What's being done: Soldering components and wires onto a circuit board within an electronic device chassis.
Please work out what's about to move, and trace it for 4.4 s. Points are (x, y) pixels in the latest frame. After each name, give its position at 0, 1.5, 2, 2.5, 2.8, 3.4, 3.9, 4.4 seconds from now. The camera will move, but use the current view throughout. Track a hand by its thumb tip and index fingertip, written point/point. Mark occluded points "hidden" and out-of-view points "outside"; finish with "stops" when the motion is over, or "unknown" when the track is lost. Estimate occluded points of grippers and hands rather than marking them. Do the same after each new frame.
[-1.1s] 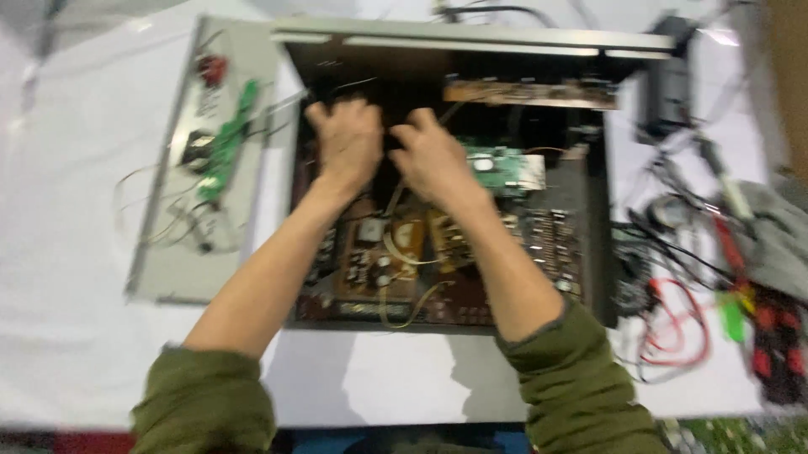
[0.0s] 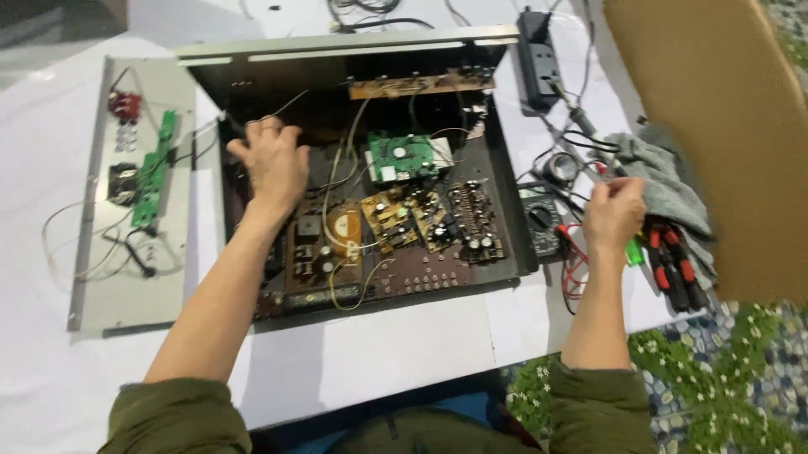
soldering iron with white and grey handle: (590, 134) (587, 133) (595, 129) (438, 191) (425, 187) (371, 156) (348, 171) (343, 171)
metal tweezers: (586, 169) (567, 195) stops
left hand: (305, 152)/(298, 137) (303, 152)/(296, 140) (306, 157)/(298, 138) (402, 185)/(409, 189) (378, 172)/(399, 179) (308, 157)/(303, 142) (298, 141)/(291, 136) (295, 137)/(287, 136)
right hand: (606, 190)/(612, 188) (608, 160)/(609, 163) (602, 146)/(607, 146) (465, 190)/(463, 184) (418, 242)/(421, 237) (363, 148)/(351, 137) (337, 167)/(330, 155) (334, 170)/(326, 158)

